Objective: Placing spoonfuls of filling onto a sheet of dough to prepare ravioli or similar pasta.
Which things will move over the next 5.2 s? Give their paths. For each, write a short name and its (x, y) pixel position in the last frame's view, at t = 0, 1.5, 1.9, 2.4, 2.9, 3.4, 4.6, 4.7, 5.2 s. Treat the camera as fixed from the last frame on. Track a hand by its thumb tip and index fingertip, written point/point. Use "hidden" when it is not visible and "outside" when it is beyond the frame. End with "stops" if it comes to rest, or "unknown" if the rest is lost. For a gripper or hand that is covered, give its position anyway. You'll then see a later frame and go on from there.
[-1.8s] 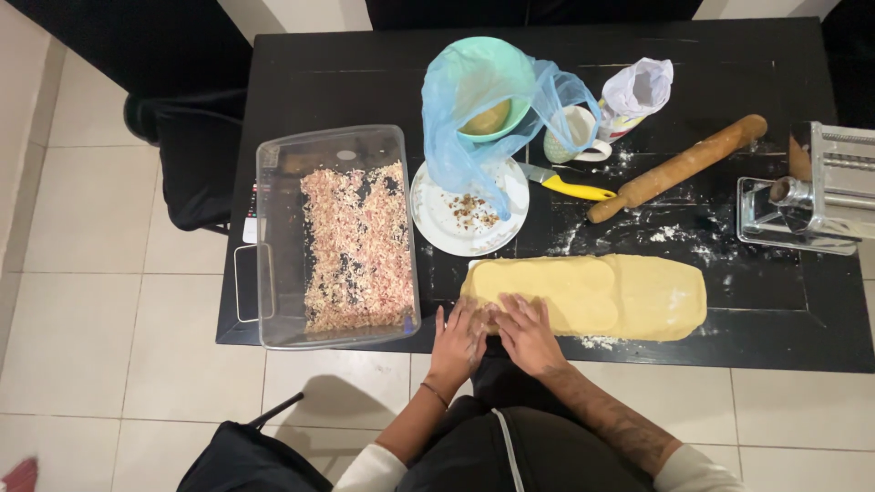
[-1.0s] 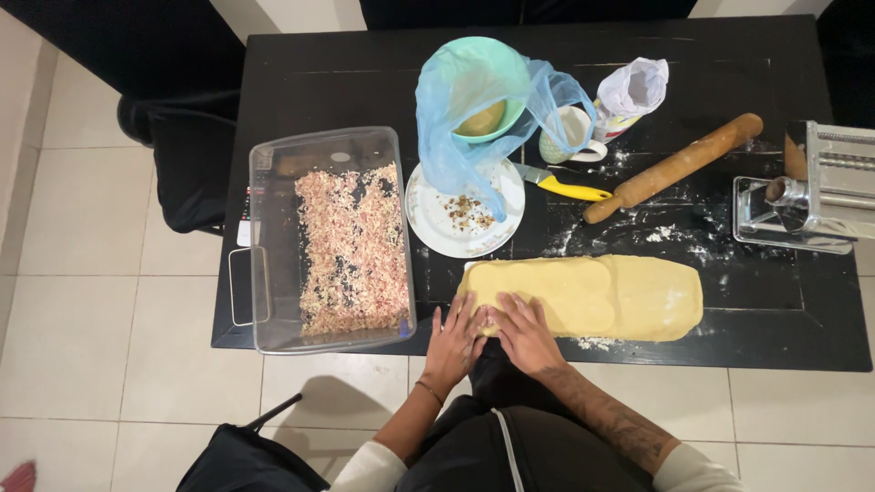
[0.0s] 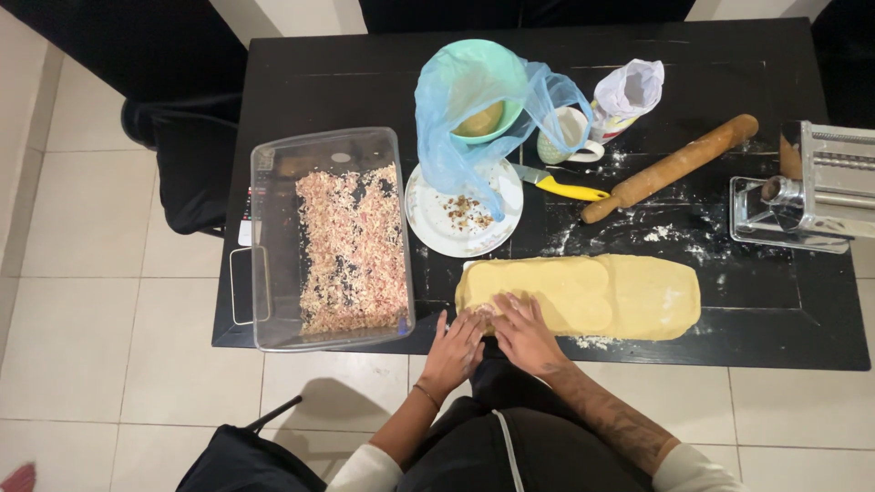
blue plastic bag: (480, 126) (480, 126) (481, 132) (498, 104) stops
left hand: (480, 344)/(483, 318) (477, 315)/(477, 286) (474, 311)/(476, 285) (470, 306)/(468, 284) (478, 305)/(477, 279) (472, 310)/(469, 285) (468, 321)/(464, 299) (467, 321)/(464, 300) (471, 331)/(471, 315)
right hand: (499, 335)/(494, 319) (480, 214)/(497, 197) (473, 204)/(484, 191) (561, 51)/(570, 28) (492, 212)/(490, 205) (491, 218)/(490, 211) (495, 212)/(492, 207) (495, 212)/(491, 206) (499, 280)/(497, 278)

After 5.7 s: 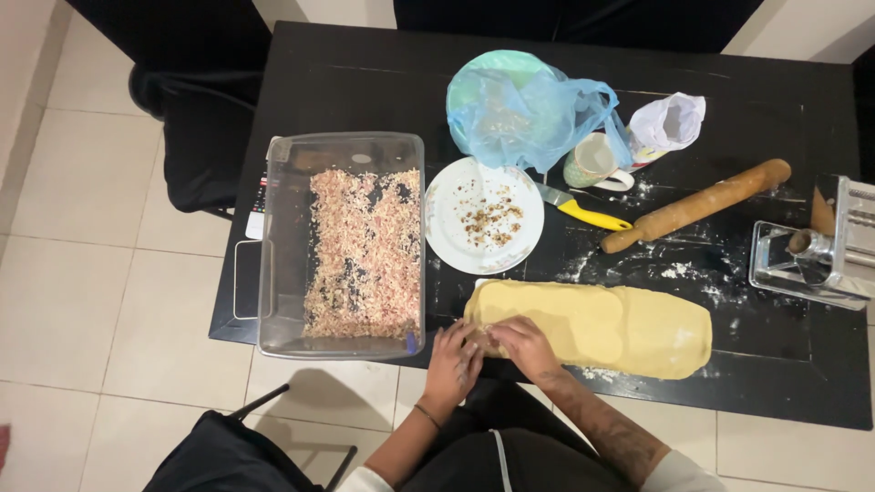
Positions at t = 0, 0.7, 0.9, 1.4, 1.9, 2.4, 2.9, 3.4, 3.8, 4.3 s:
left hand: (480, 353)/(480, 339) (480, 358)/(483, 335) (484, 361)/(489, 337) (492, 363)/(497, 334) (488, 361)/(490, 335) (491, 350)/(493, 326) (490, 352)/(493, 328) (490, 360)/(493, 334) (361, 333)/(348, 315) (314, 333)/(304, 319)
right hand: (497, 336)/(490, 327) (493, 345)/(493, 330) (505, 344)/(505, 331) (507, 353)/(500, 327) (505, 352)/(503, 328) (498, 361)/(498, 341) (502, 355)/(505, 335) (502, 329)/(500, 320) (402, 335)/(388, 333) (407, 314)/(410, 310)

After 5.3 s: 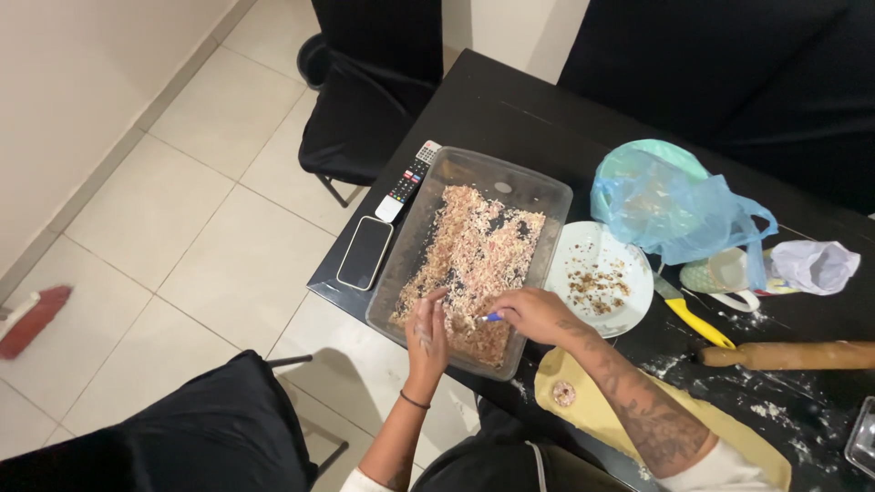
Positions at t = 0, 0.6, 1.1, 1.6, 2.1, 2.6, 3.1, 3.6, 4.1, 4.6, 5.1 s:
metal spoon with blue handle: (485, 318) (489, 328) (522, 321) (606, 380) (598, 401) (599, 402) (601, 403) (613, 410) (620, 412) (606, 406) (606, 408)
left hand: (436, 304)/(439, 291) (477, 301)/(481, 289) (464, 290)/(454, 257) (555, 357)/(562, 340) (585, 420)/(603, 382) (592, 426)/(604, 384) (589, 427)/(599, 380) (587, 427)/(594, 378) (588, 422)/(597, 377) (585, 409)/(595, 373) (602, 411)/(619, 375)
right hand: (502, 314)/(496, 313) (505, 327)/(501, 323) (541, 327)/(532, 321) (623, 388)/(617, 385) (614, 409)/(611, 405) (615, 409)/(613, 404) (617, 410)/(616, 406) (630, 415)/(629, 416) (641, 424)/(642, 423) (623, 414)/(624, 413) (624, 416)/(625, 415)

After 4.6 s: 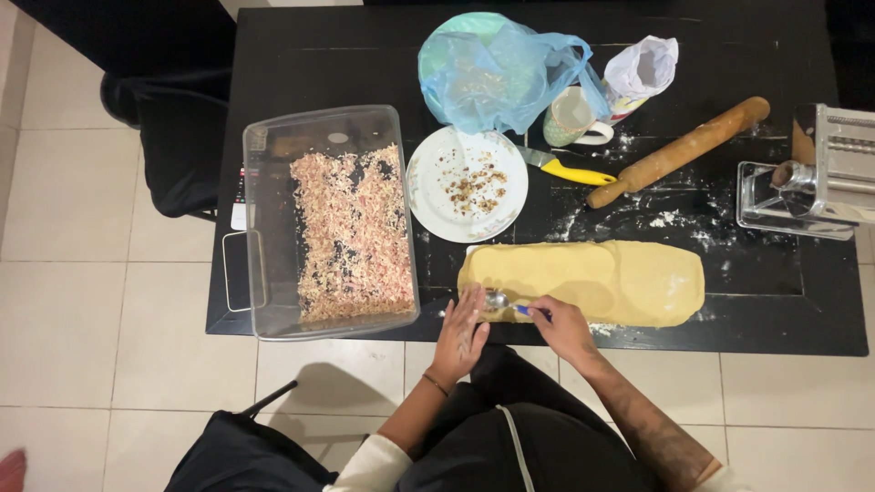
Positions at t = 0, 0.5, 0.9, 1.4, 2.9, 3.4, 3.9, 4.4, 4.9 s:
metal spoon with blue handle: (520, 307) (520, 309) (468, 284) (509, 296) (542, 303) (496, 277) (393, 315) stops
left hand: (488, 326)/(484, 290) (488, 326)/(486, 288) (358, 279)/(354, 259) (357, 292)/(347, 292) (503, 340)/(497, 295) (497, 342)/(489, 298) (479, 338)/(480, 304) stops
right hand: (529, 310)/(531, 308) (529, 312)/(531, 309) (482, 291)/(483, 285) (518, 301)/(522, 299) (551, 310)/(556, 311) (512, 296)/(514, 285) (393, 330)/(386, 313) (491, 327)/(493, 295) (489, 330)/(493, 298)

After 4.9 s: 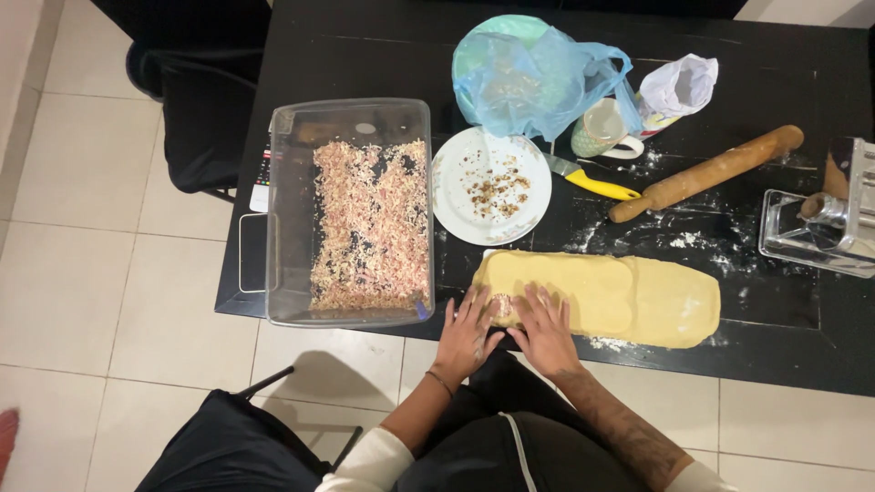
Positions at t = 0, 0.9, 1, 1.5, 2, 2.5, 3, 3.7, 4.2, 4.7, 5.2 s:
left hand: (502, 335)/(498, 299) (494, 334)/(497, 304) (492, 335)/(493, 308) (492, 331)/(492, 309) (494, 332)/(498, 310) (499, 331)/(500, 300) (497, 330)/(500, 301) (492, 334)/(500, 304) (492, 332)/(498, 302) (490, 338)/(495, 317) (495, 331)/(498, 315)
right hand: (509, 330)/(516, 298) (514, 328)/(515, 309) (513, 329)/(514, 311) (514, 335)/(513, 320) (519, 329)/(517, 306) (515, 332)/(513, 303) (512, 336)/(513, 310) (510, 335)/(511, 309) (511, 339)/(514, 310) (511, 333)/(513, 306) (507, 335)/(510, 320)

